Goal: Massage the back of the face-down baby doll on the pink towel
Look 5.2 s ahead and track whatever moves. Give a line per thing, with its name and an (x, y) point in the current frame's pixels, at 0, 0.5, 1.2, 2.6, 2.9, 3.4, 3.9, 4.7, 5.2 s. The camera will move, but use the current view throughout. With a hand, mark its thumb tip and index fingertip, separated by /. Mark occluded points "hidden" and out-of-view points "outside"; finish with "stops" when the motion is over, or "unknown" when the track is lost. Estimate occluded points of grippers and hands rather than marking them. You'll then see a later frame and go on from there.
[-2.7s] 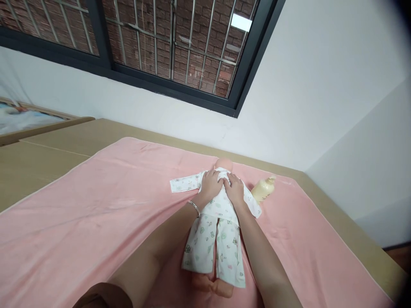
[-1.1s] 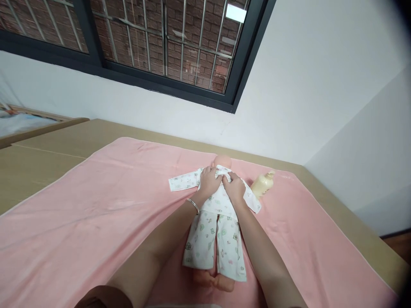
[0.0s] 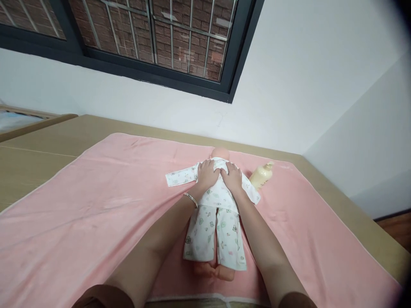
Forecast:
left hand: (217, 169)/(217, 163) (217, 169)/(217, 163) (217, 169)/(218, 165) (216, 168)/(216, 164) (216, 168)/(215, 162) (211, 162)/(215, 162) (210, 162)/(215, 163) (211, 162)/(215, 164) (228, 165)/(228, 162)
right hand: (223, 169)/(224, 164) (224, 170)/(224, 164) (224, 170)/(223, 164) (225, 169)/(225, 165) (226, 169)/(225, 164) (223, 171)/(226, 158) (219, 171)/(221, 159) (216, 173)/(218, 163) (268, 163)/(267, 153)

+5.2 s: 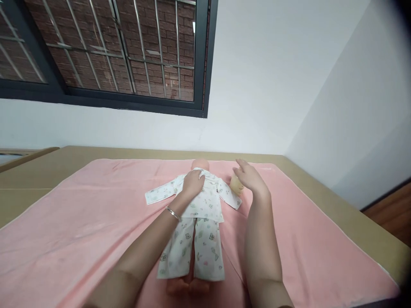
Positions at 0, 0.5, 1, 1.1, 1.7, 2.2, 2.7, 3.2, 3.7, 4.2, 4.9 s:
left hand: (204, 175)/(204, 172) (221, 165)/(232, 167) (205, 167)/(218, 167) (201, 166)/(216, 165) (181, 163)/(201, 160) (209, 191)/(221, 176) (161, 173)/(168, 153) (191, 182)/(197, 160) (161, 173)/(177, 151) (173, 177)/(175, 153) (187, 166)/(188, 160)
right hand: (235, 168)/(235, 158) (244, 172)/(237, 164) (210, 167)/(210, 159) (202, 169)/(203, 160) (154, 218)/(163, 175) (202, 187)/(191, 163) (156, 229)/(154, 183) (201, 191)/(197, 160) (170, 214)/(173, 169) unknown

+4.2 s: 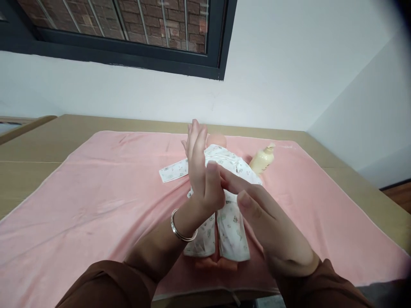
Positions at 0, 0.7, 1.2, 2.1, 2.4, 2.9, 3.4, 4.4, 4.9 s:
baby doll in white patterned pajamas: (220, 210) (220, 210) (215, 190) (216, 198) stops
left hand: (213, 165)/(210, 127) (208, 143)/(208, 136) (205, 150)/(209, 148) (208, 156)/(213, 149) (212, 156)/(216, 150) (210, 157)/(215, 151) (208, 158)/(212, 152) (204, 158)/(208, 153) (210, 157)/(210, 149)

